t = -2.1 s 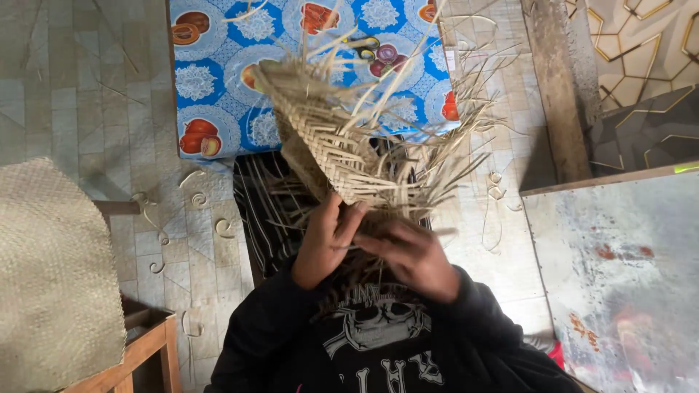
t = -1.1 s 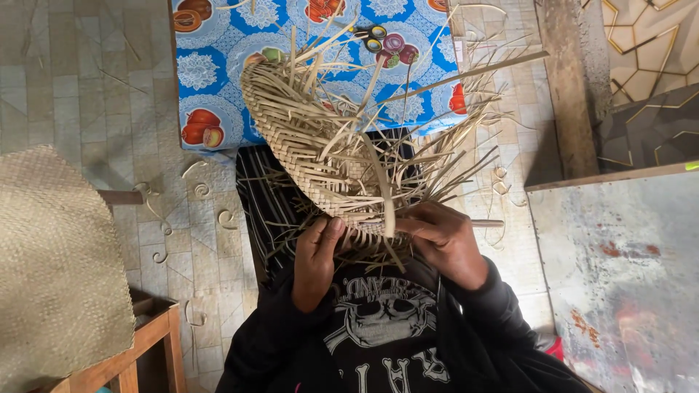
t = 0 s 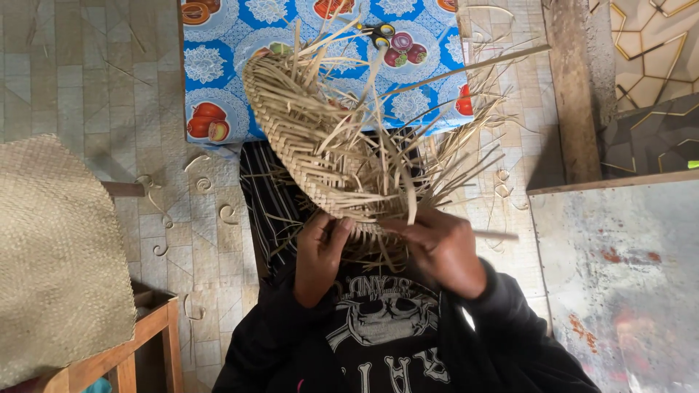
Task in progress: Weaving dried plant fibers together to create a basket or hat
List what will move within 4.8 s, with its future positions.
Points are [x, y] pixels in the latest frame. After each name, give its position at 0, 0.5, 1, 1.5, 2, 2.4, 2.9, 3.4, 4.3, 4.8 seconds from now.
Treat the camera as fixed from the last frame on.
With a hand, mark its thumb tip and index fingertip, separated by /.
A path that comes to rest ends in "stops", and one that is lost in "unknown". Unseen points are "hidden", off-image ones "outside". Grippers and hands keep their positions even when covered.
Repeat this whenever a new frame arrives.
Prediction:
partly woven straw basket: [331, 151] [320, 158] [318, 158] [323, 157] [325, 155] [321, 156] [326, 152] [331, 143] [338, 141] [327, 147]
thin brown weaving stick: [488, 235] [467, 209] [468, 208] [480, 220] [502, 248] [477, 216] [469, 207] [459, 209] [464, 220] [458, 221]
left hand: [349, 221]/[348, 233] [356, 227]/[357, 242] [354, 233]/[360, 234] [355, 236]/[361, 236] [353, 233]/[361, 234] [349, 232]/[357, 238] [343, 231]/[348, 223] [350, 237]/[360, 235] [346, 227]/[349, 227] [343, 226]/[340, 223]
right hand: [406, 227]/[386, 226] [398, 221]/[382, 224] [397, 219]/[380, 228] [410, 228]/[370, 227] [411, 240]/[372, 232] [403, 226]/[366, 224] [387, 218]/[373, 222] [379, 214]/[370, 214] [383, 217]/[375, 217] [379, 223]/[372, 225]

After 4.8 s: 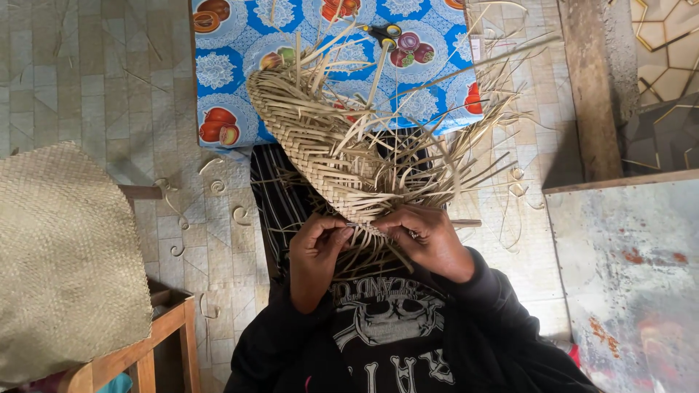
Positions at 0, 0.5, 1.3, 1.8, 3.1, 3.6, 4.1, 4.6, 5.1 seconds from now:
partly woven straw basket: [330, 151] [325, 153] [324, 152] [323, 156] [311, 160] [312, 158] [311, 158] [305, 163] [306, 162]
thin brown weaving stick: [462, 223] [463, 227] [464, 225] [473, 222] hidden [475, 224] [484, 240] [461, 211] [458, 208]
left hand: [347, 228]/[345, 225] [348, 228]/[344, 228] [356, 232]/[344, 231] [353, 234]/[349, 238] [329, 229]/[320, 237] [336, 231]/[330, 238] [345, 238]/[331, 236] [340, 242]/[335, 226] [337, 242]/[335, 231]
right hand: [382, 225]/[376, 227] [382, 230]/[375, 231] [380, 228]/[371, 230] [390, 230]/[365, 228] [517, 224]/[516, 215] [395, 231]/[377, 240] [391, 236]/[360, 234] [391, 228]/[367, 240] [390, 226]/[363, 231]

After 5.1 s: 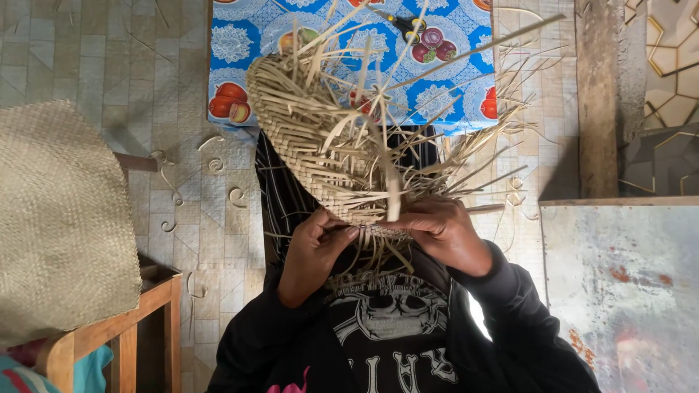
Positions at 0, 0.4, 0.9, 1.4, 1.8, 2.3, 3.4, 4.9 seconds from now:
partly woven straw basket: [328, 146] [329, 146] [328, 149] [327, 150] [328, 148] [332, 138] [340, 131] [331, 141]
thin brown weaving stick: [481, 209] [501, 253] [478, 223] [484, 219] [475, 211] [465, 214] [463, 216] [459, 224]
left hand: [350, 231]/[347, 221] [356, 232]/[353, 228] [354, 234]/[352, 235] [356, 234]/[354, 235] [359, 235]/[359, 231] [344, 230]/[361, 225] [358, 308]/[362, 304] [353, 227]/[347, 222]
right hand: [407, 220]/[381, 223] [408, 238]/[377, 230] [399, 228]/[374, 231] [405, 223]/[376, 230] [391, 223]/[379, 228] [379, 221]/[376, 218] [375, 219]/[378, 215] [374, 224]/[373, 221]

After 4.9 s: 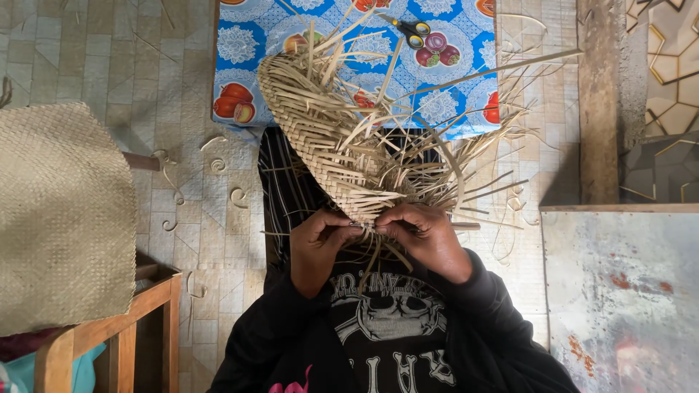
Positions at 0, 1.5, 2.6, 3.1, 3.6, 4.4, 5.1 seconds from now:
partly woven straw basket: [336, 142] [321, 154] [316, 149] stops
thin brown weaving stick: [463, 226] [581, 250] [488, 232] [468, 211] [488, 237] [493, 250] [472, 222]
left hand: [357, 227]/[351, 222] [340, 224]/[340, 235] [343, 226]/[332, 233] [346, 236]/[342, 226] [344, 236]/[340, 237] stops
right hand: [378, 225]/[377, 222] [487, 218]/[468, 213] [400, 228]/[373, 229] [394, 224]/[366, 230] [403, 229]/[362, 227] [408, 235]/[364, 230] [398, 228]/[366, 234]

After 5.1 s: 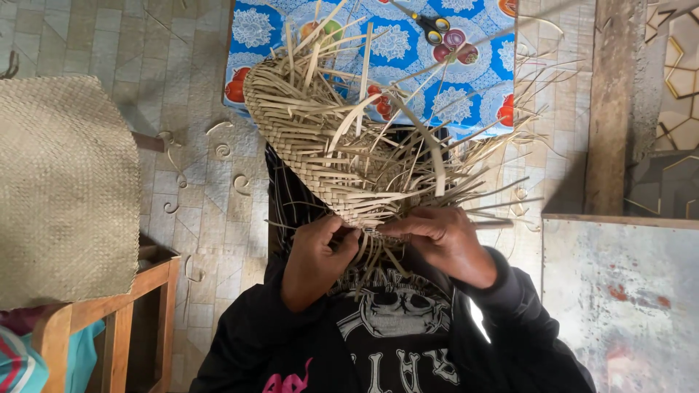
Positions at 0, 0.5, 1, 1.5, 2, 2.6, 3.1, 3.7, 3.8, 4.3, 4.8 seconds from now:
partly woven straw basket: [330, 144] [334, 148] [319, 173] [348, 155] [348, 153] [344, 155] [345, 155] [342, 155] [341, 154] [333, 152] [329, 147]
thin brown weaving stick: [487, 224] [480, 221] [463, 235] [490, 236] [491, 238] [489, 237] [492, 239] [497, 232] [495, 237] [518, 241] [520, 237]
left hand: [356, 231]/[352, 233] [357, 229]/[362, 225] [343, 275]/[351, 264] [357, 252]/[354, 247] [356, 236]/[353, 234] [357, 240]/[352, 236] [362, 236]/[348, 239] [362, 234]/[358, 243] [360, 234]/[355, 242] [347, 228]/[340, 242] [341, 219]/[338, 222]
right hand: [410, 226]/[378, 229] [388, 230]/[387, 229] [371, 248]/[369, 245] [394, 240]/[391, 237] [397, 241]/[395, 237] [396, 243]/[393, 240] [395, 242]/[392, 241] [397, 235]/[396, 234] [394, 236]/[391, 230] [439, 236]/[394, 222] [439, 247]/[424, 245]

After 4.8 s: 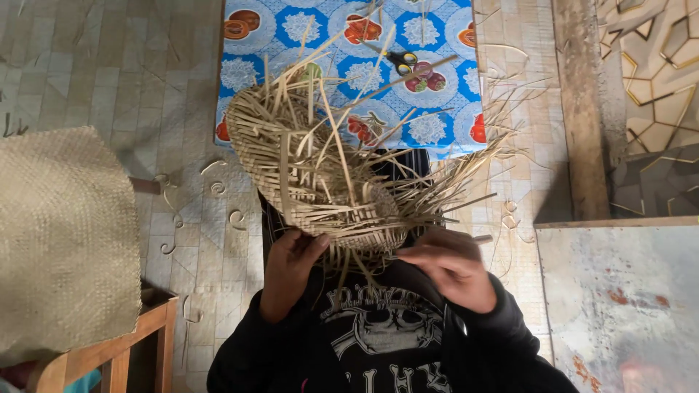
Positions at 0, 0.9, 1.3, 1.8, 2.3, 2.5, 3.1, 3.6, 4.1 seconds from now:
partly woven straw basket: [309, 175] [301, 176] [300, 178] [303, 179] [306, 176] [307, 177] [315, 163] [320, 156] [316, 168]
thin brown weaving stick: [479, 239] [457, 231] [447, 224] [461, 241] [451, 226] [447, 229] [445, 227] [446, 228] [443, 234]
left hand: [325, 240]/[323, 243] [337, 247]/[331, 246] [334, 251]/[332, 251] [336, 253]/[336, 253] [333, 250]/[336, 252] [339, 250]/[339, 253] [338, 256]/[349, 252] [349, 285]/[352, 277] [343, 251]/[338, 249]
right hand: [411, 255]/[397, 254] [375, 240]/[355, 243] [375, 237]/[351, 246] [381, 244]/[350, 250] [371, 240]/[353, 246] [363, 244]/[355, 247] [362, 238]/[359, 233] [363, 235]/[360, 232] [361, 244]/[361, 239]

